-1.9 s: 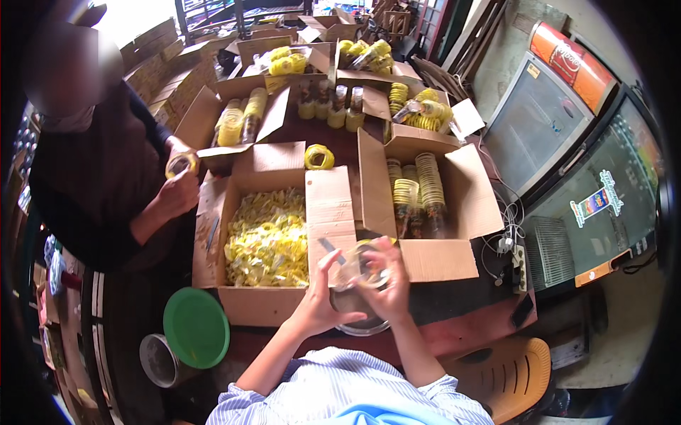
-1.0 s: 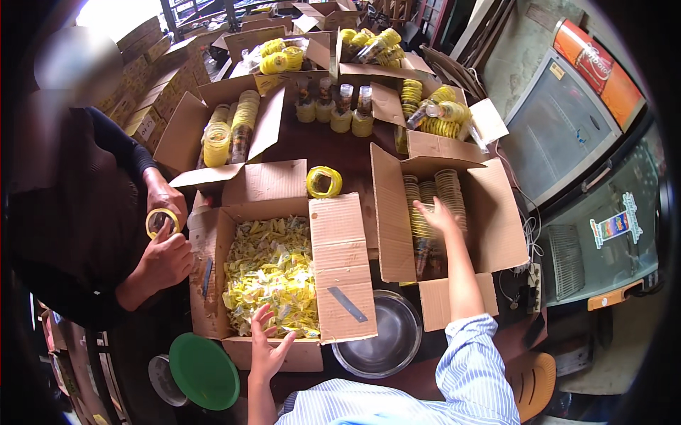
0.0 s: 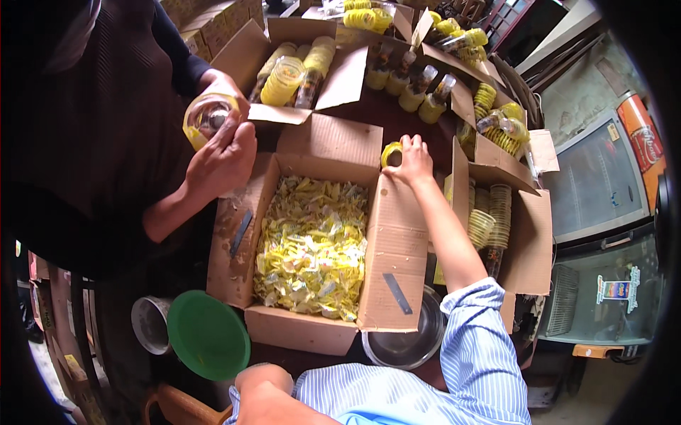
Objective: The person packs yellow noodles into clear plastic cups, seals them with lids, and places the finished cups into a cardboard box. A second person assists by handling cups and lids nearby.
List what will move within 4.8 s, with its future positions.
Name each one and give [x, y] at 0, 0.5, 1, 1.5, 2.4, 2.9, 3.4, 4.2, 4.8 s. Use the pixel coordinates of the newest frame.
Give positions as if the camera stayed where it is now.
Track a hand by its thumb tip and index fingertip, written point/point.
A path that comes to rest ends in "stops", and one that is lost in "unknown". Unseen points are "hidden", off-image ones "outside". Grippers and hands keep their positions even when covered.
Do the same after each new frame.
clear plastic cup with yellow film rim: [394, 156] [393, 155] [393, 151] [380, 283] [343, 364] [345, 354] [349, 338] [335, 319] [342, 324]
left hand: outside [199, 393]/[253, 373] [211, 374]/[243, 348] [359, 331]/[326, 300] [358, 351]/[342, 329] [365, 365]/[357, 333] [365, 338]/[351, 313] [350, 320]/[323, 299] [356, 334]/[347, 308]
right hand: [386, 171]/[404, 144] [383, 170]/[404, 143] [381, 164]/[407, 133] [357, 305]/[390, 246] [352, 359]/[352, 353] [347, 342]/[344, 332] [350, 310]/[353, 305] [333, 301]/[341, 284] [328, 300]/[333, 298]

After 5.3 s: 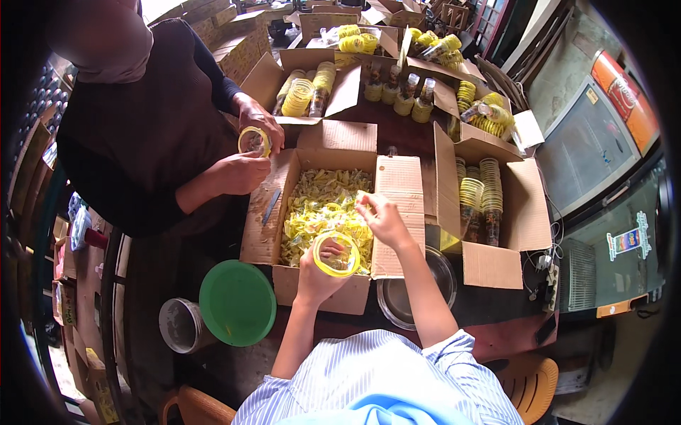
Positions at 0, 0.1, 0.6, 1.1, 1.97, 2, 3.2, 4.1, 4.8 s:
left hand: [356, 265]/[339, 246] [354, 262]/[338, 243] [353, 260]/[337, 235] [355, 272]/[344, 258] [349, 263]/[338, 245] [348, 260]/[336, 243] [345, 257]/[324, 222] [353, 266]/[339, 235] [345, 261]/[326, 238]
right hand: [360, 201]/[359, 207] [352, 214]/[353, 215] [338, 244]/[342, 228] [339, 248]/[341, 239] [341, 219]/[347, 220] [341, 215]/[348, 217] [329, 233]/[324, 222] [332, 237]/[351, 237] [349, 205]/[350, 202]

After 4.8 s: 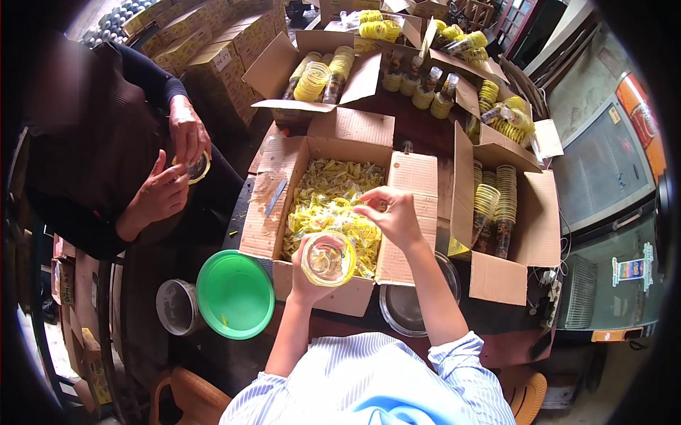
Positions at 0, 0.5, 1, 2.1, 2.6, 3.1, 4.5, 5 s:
clear plastic cup with yellow film rim: [328, 259] [340, 264] [341, 262] [343, 250] [346, 255] [344, 247] [351, 256] [337, 273]
left hand: [350, 266]/[332, 241] [359, 274]/[346, 242] [358, 268]/[342, 237] [349, 260]/[331, 224] [354, 262]/[343, 237] [345, 249]/[335, 228] [356, 266]/[347, 246] [354, 276]/[339, 254]
right hand: [359, 206]/[360, 203] [329, 254]/[328, 243] [334, 243]/[338, 234] [339, 236]/[346, 229] [345, 234]/[352, 235] [346, 211]/[353, 222] [339, 215]/[340, 216] [359, 214]/[359, 202]

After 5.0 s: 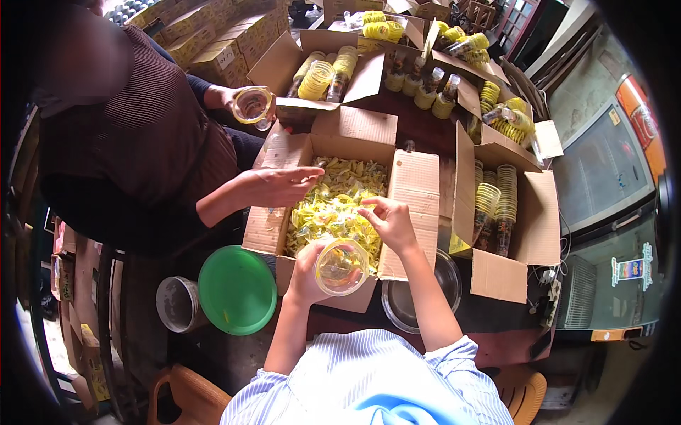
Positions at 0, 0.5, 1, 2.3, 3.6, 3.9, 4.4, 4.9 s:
clear plastic cup with yellow film rim: [342, 267] [335, 264] [364, 267] [300, 249] [297, 266] [286, 276] [298, 278] [304, 278]
left hand: [358, 270]/[343, 248] [355, 266]/[342, 242] [362, 264]/[366, 247] [317, 254]/[295, 237] [319, 272]/[296, 253] [310, 282]/[287, 263] [322, 285]/[300, 266] [328, 284]/[307, 264]
right hand: [363, 210]/[363, 199] [372, 241]/[382, 230] [324, 300]/[349, 284] [364, 234]/[370, 208] [374, 244]/[378, 221] [449, 274]/[449, 271] [411, 277]/[412, 272] [431, 281]/[429, 277]

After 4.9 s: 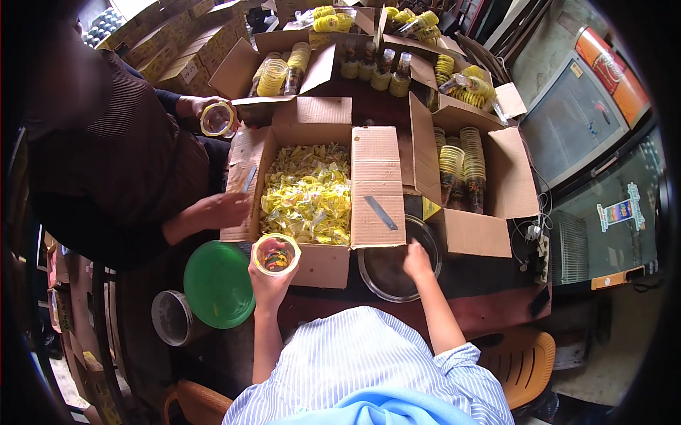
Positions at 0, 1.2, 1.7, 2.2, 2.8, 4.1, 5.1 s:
clear plastic cup with yellow film rim: [276, 255] [271, 250] [259, 256] [266, 252] [275, 252] [290, 250] [306, 230]
flat metal cutter blade: [381, 212] [381, 212] [381, 212] [381, 212] [382, 216] [419, 233] [338, 218]
left hand: [299, 258]/[276, 240] [294, 255]/[273, 236] [284, 258]/[258, 240] [289, 256]/[266, 236] [298, 257]/[276, 237] [316, 258]/[295, 236] [341, 251]/[291, 209]
right hand: [409, 250]/[407, 246] [407, 219]/[416, 212] [427, 142]/[427, 136] [391, 210]/[402, 191] [385, 221]/[404, 209] [425, 241]/[428, 230] [340, 227]/[344, 221]

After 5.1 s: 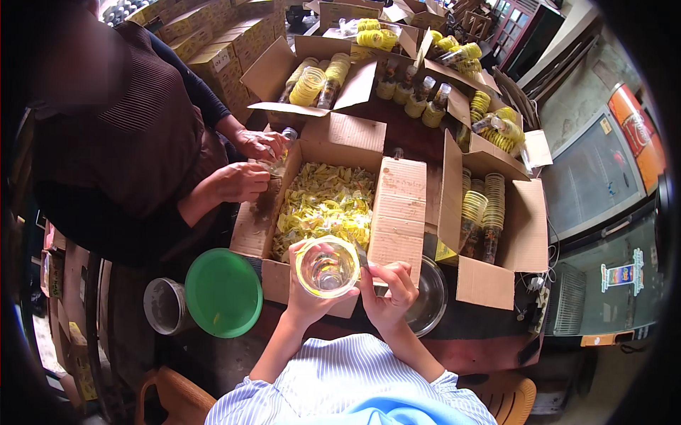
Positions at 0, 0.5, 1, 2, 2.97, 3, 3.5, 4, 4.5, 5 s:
clear plastic cup with yellow film rim: [328, 268] [331, 268] [336, 271] [333, 267] [339, 272] [339, 272] [334, 264] [338, 269] [340, 267] [345, 269]
flat metal cutter blade: [363, 262] [365, 263] [358, 247] [364, 262] [364, 247] [364, 248] [370, 241] [367, 249] [367, 243] [374, 242]
left hand: [359, 294]/[315, 243] [360, 292]/[321, 246] [358, 295]/[326, 250] [356, 290]/[319, 250] [352, 292]/[329, 253] [353, 292]/[330, 253] [346, 287]/[336, 242] [349, 296]/[338, 246] [349, 295]/[334, 246] [349, 295]/[339, 249]
right hand: [363, 271]/[369, 268] [361, 266]/[364, 262] [364, 265]/[365, 257] [365, 267]/[367, 265] [369, 266]/[372, 259] [369, 265]/[371, 259] [370, 263]/[374, 258] [367, 263]/[372, 258] [369, 263]/[373, 256] [373, 263]/[376, 255]

